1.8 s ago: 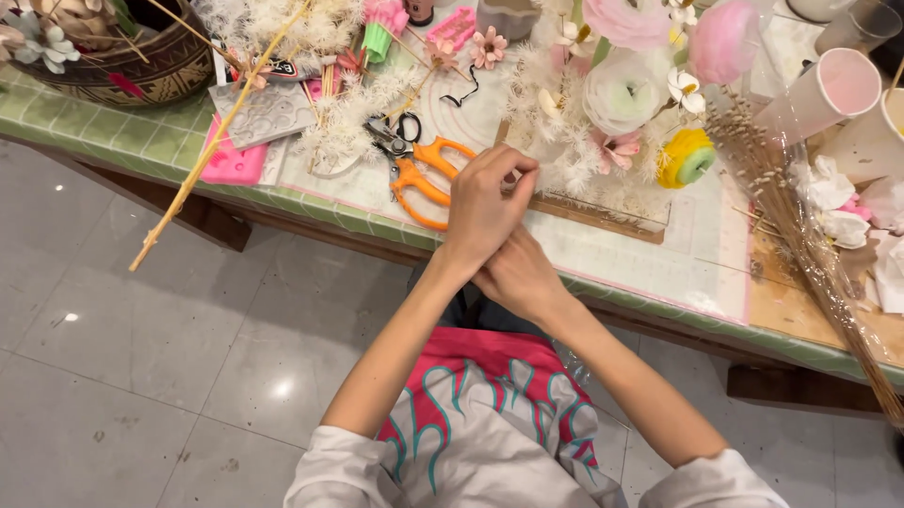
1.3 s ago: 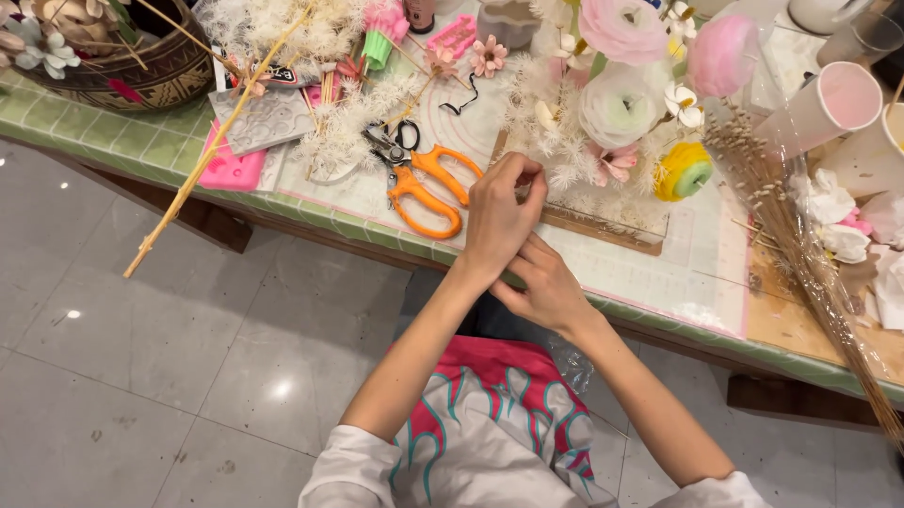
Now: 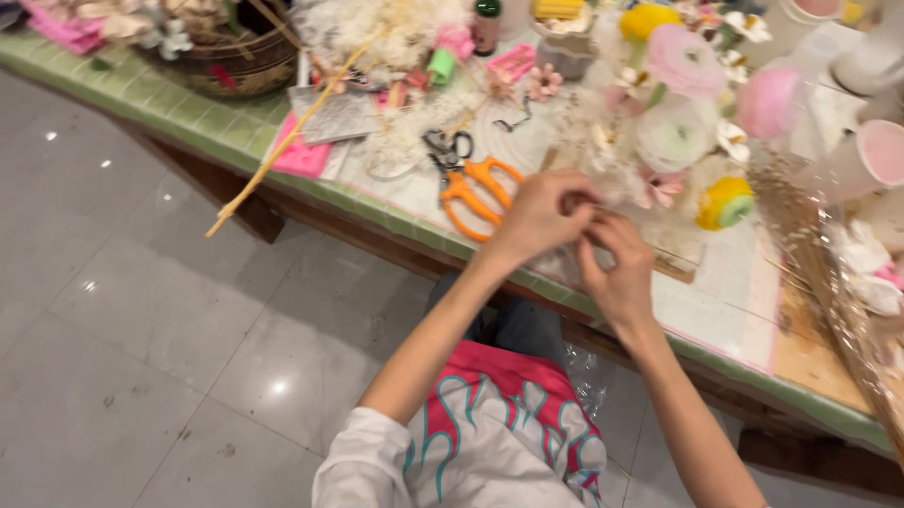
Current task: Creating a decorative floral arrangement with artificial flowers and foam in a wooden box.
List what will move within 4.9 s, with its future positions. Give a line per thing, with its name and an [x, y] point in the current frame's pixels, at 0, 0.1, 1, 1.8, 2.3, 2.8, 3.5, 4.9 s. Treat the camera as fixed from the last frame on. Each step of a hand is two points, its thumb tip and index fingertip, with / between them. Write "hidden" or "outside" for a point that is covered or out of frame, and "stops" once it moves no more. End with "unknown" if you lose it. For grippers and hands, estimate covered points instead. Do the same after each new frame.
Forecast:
fluffy white fern sprig: [401, 138] [401, 138] [406, 114] [451, 134] [659, 222] [661, 224] [645, 231] [634, 221]
left hand: [587, 207]/[597, 194] [597, 204]/[609, 188] [373, 118]/[373, 114] [440, 162]/[443, 167] [615, 247]/[614, 229] [619, 234]/[623, 222] [631, 227]/[628, 223] [623, 225]/[616, 210]
right hand: [582, 243]/[583, 229] [580, 238]/[582, 222] [461, 192]/[477, 153] [481, 176]/[485, 157] [644, 238]/[650, 227] [656, 230]/[667, 220] [645, 233]/[647, 228] [648, 236]/[658, 218]

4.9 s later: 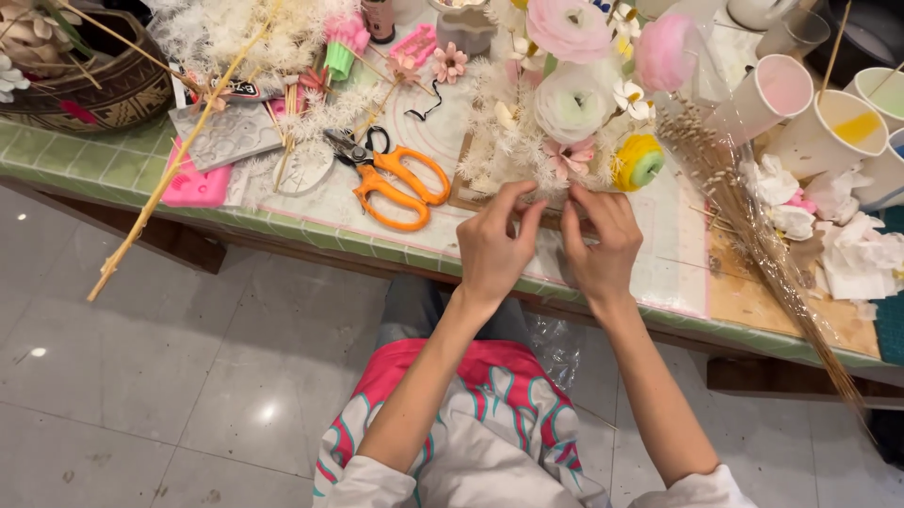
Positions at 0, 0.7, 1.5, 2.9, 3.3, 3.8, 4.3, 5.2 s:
floral arrangement on wooden base: [559, 127] [559, 127] [559, 127] [559, 127] [559, 127] [584, 133] [591, 130] [575, 123]
left hand: [540, 199]/[531, 185] [530, 200]/[534, 186] [546, 216]/[555, 187] [459, 180]/[457, 141] [473, 201]/[466, 152] [478, 201]/[474, 155] [501, 238]/[496, 196] [356, 183]/[356, 167]
right hand: [569, 205]/[574, 185] [584, 212]/[585, 197] [569, 207]/[575, 183] [662, 224]/[670, 201] [668, 206]/[669, 183] [744, 156]/[690, 136] [762, 131]/[724, 108] unknown

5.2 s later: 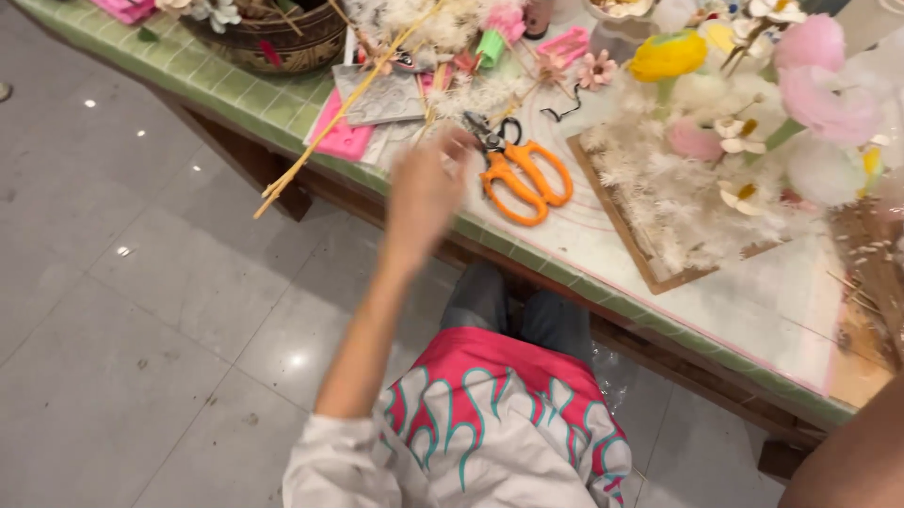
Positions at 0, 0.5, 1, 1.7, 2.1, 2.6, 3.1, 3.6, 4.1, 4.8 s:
feathery white fern sprig: [473, 96] [473, 96] [473, 96] [564, 67] [690, 238] [693, 240] [693, 241] [689, 243] [685, 243] [682, 229]
left hand: [471, 166]/[475, 151] [381, 119]/[384, 121] [439, 66]/[442, 66] [545, 94]/[543, 92] [661, 239]/[657, 234] [676, 234]/[671, 229] [681, 233]/[676, 228] [678, 235]/[674, 230] stops

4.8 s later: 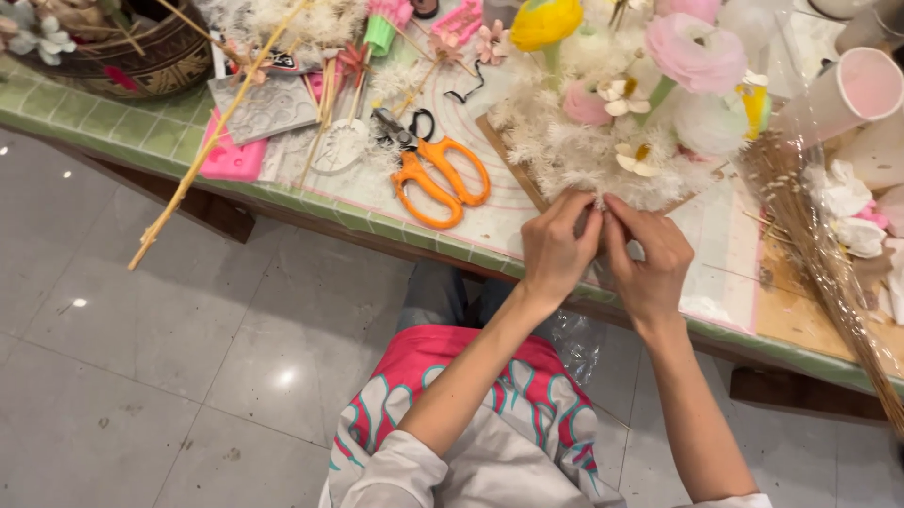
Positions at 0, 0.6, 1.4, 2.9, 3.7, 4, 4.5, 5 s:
feathery white fern sprig: [602, 195] [588, 218] stops
short white fern tuft: hidden hidden [338, 138] [391, 95] [463, 122] [438, 118] [432, 120] [595, 172]
left hand: [597, 208]/[592, 197] [411, 98]/[399, 90] [319, 116]/[309, 110] [375, 99]/[367, 75] [373, 101]/[356, 69] [412, 105]/[413, 99] [416, 115]/[415, 110] [579, 170]/[577, 164]
right hand: [609, 217]/[610, 196] [539, 262]/[528, 251] [419, 192]/[428, 146] [455, 111]/[433, 110] [461, 129]/[449, 129] [448, 130]/[431, 127] [467, 155]/[432, 155] [592, 272]/[565, 273]

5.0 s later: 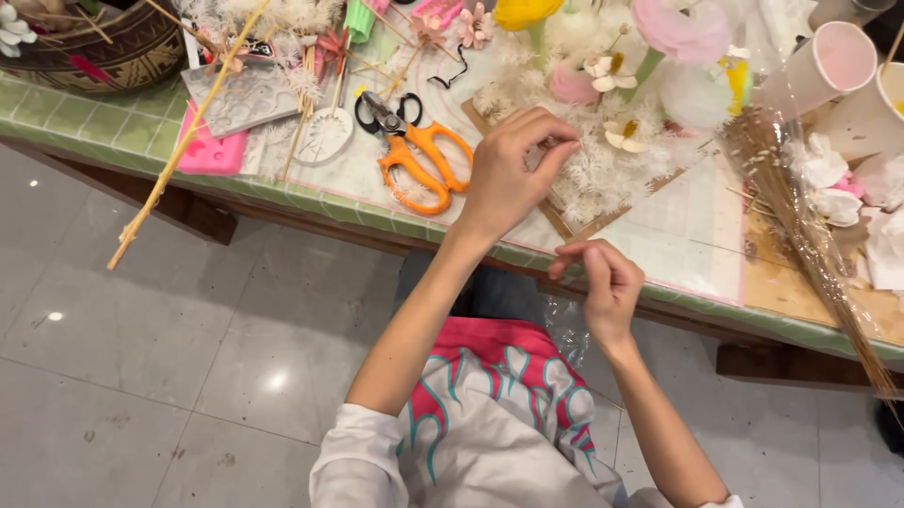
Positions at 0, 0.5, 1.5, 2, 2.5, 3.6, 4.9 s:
short white fern tuft: [589, 147] [601, 151] [604, 141] [602, 140] [608, 142] [574, 125] hidden
left hand: [574, 145]/[571, 139] [593, 153]/[590, 149] [584, 152]/[592, 138] [572, 154]/[584, 147] [575, 161]/[589, 154] [547, 153]/[559, 131] [571, 197]/[577, 174]
right hand: [589, 248]/[561, 251] [609, 242]/[580, 246] [604, 240]/[577, 246] [603, 240]/[578, 247] [600, 239]/[575, 246] [578, 235]/[559, 242] [639, 206]/[653, 186]

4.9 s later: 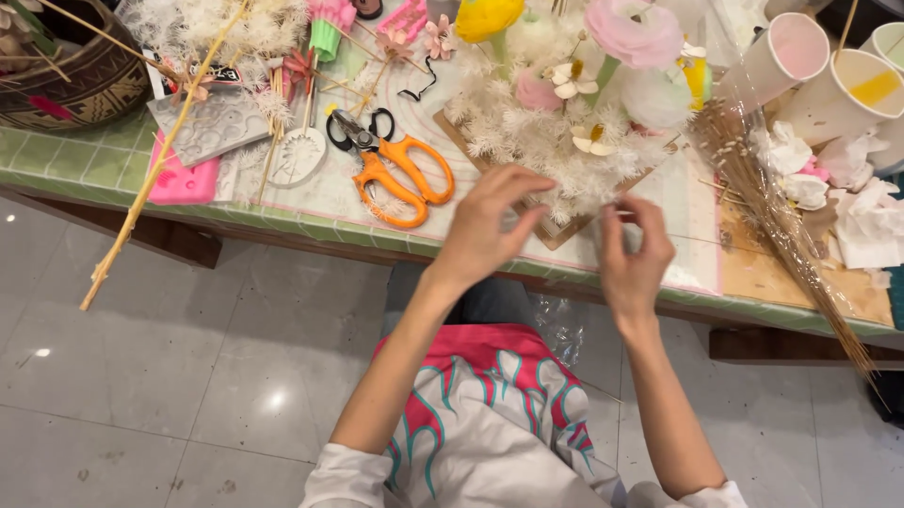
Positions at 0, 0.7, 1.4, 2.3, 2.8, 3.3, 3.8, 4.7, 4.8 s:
orange-handled shears: [393, 168] [393, 168] [393, 168] [393, 168] [370, 158] [398, 123] [389, 112] [361, 49] [358, 54]
left hand: [539, 208]/[544, 186] [558, 242]/[564, 227] [493, 149]/[488, 133] [269, 111]/[282, 93] outside outside outside outside outside
right hand: [608, 212]/[619, 192] [579, 215]/[586, 206] [569, 207]/[580, 204] [454, 204]/[447, 180] [381, 184]/[384, 125] [394, 138]/[401, 97] [366, 114]/[384, 91] [339, 42]/[357, 33] [333, 45]/[352, 36]

